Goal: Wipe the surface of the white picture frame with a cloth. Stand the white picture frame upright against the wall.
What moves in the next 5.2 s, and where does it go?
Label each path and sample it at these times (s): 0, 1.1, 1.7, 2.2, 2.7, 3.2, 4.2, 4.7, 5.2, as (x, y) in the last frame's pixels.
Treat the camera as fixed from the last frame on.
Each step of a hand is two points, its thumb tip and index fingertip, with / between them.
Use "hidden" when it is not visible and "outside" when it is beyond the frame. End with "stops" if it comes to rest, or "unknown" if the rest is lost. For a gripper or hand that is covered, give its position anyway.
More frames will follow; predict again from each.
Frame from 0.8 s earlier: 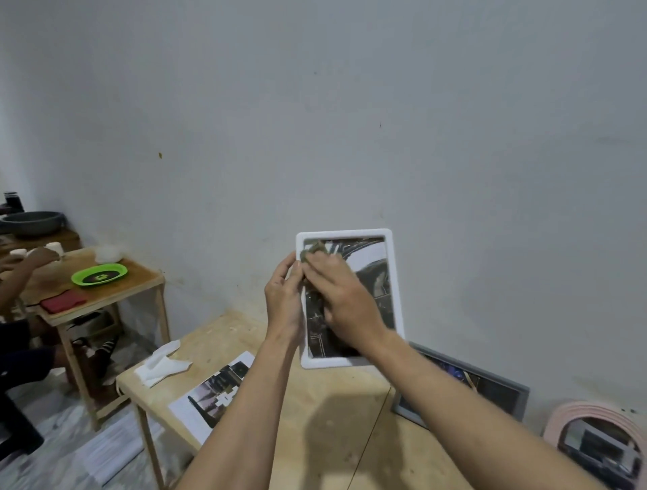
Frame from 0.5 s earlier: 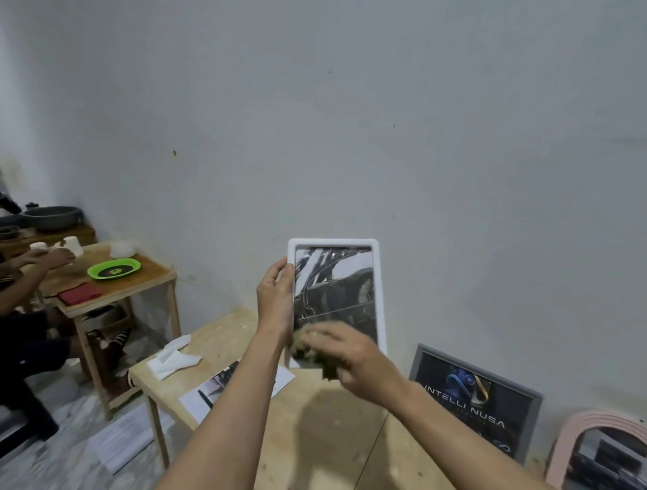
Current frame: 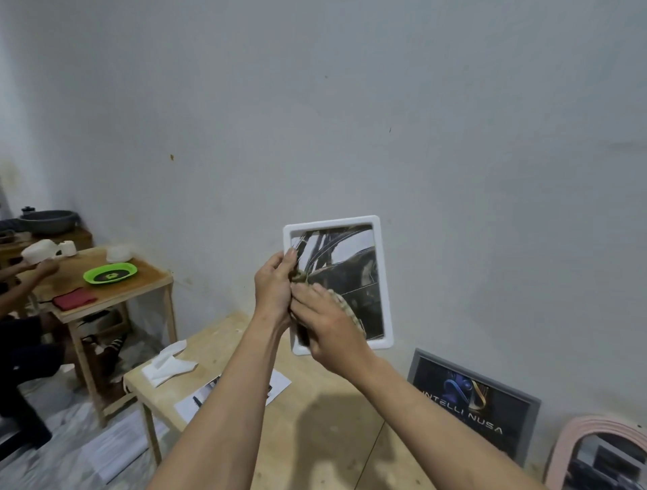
white picture frame: (338, 285) (324, 290) (310, 316) (306, 330) (304, 353) (304, 348) (425, 390) outside outside
olive green cloth: (339, 308) (327, 335) (290, 336) (317, 351) (355, 364) (350, 378) (351, 377) (351, 377) hidden
left hand: (296, 252)/(303, 260) (284, 256)/(294, 261) (279, 285)/(285, 291) (285, 306)/(291, 312) (289, 329)/(292, 330) (287, 324)/(289, 326) (398, 366)/(405, 364) (622, 484)/outside outside
right hand: (316, 325)/(290, 301) (352, 350)/(322, 333) (302, 338)/(282, 328) (316, 341)/(309, 332) (363, 355)/(356, 347) (354, 383)/(353, 369) (463, 402)/(457, 402) outside outside

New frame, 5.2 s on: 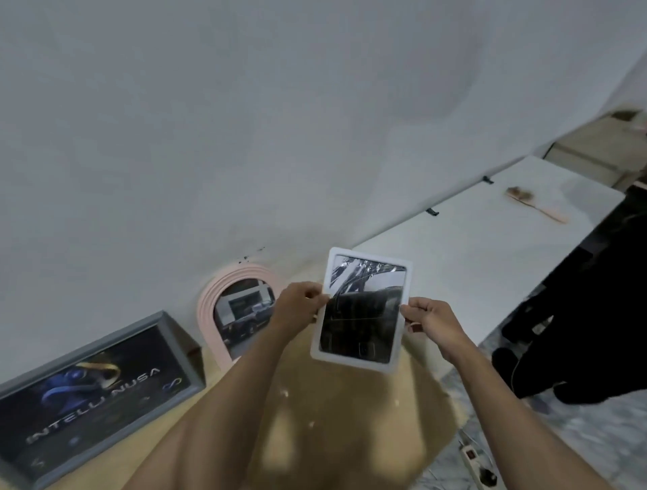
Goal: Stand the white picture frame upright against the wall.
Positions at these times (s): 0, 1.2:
white picture frame: (362, 310) (346, 295)
left hand: (325, 297)/(328, 304) (314, 291)/(315, 287)
right hand: (401, 312)/(408, 322) (375, 293)/(371, 293)

